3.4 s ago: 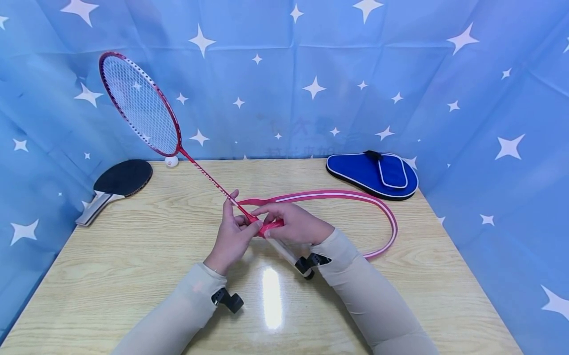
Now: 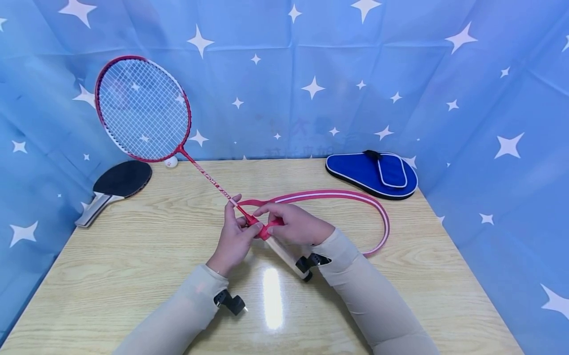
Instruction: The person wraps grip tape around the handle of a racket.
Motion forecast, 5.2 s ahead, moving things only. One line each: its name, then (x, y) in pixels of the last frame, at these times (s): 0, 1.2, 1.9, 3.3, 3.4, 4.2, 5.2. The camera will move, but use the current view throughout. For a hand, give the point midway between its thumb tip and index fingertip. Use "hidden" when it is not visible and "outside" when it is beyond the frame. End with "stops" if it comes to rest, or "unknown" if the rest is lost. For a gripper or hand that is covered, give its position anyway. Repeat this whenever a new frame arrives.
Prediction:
red and white badminton racket: (180, 148) (186, 145) (188, 144) (173, 158) (173, 158) (167, 162) (162, 161)

